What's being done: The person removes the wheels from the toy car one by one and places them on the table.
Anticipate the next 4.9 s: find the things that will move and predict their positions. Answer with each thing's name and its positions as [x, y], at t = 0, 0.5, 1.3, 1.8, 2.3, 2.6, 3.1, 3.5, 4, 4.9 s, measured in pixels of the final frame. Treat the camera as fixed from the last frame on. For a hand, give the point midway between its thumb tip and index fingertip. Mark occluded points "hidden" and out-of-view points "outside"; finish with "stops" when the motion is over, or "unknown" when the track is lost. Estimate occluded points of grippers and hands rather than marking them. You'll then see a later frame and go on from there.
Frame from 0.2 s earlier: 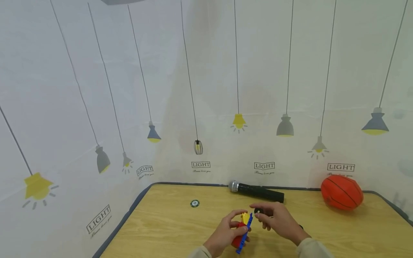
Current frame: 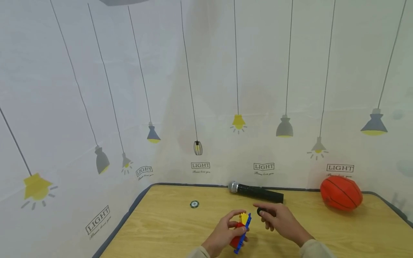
black toy wheel: [261, 211] [273, 212] [298, 223] [306, 228] [311, 230] stops
left hand: [244, 214] [240, 217] [236, 219] [237, 222] [236, 223] [237, 221] [238, 220] [239, 219] [240, 219] [240, 224]
right hand: [253, 204] [267, 207] [292, 215] [300, 221] [305, 223] [305, 224] [300, 214] [266, 211] [248, 217] [249, 224]

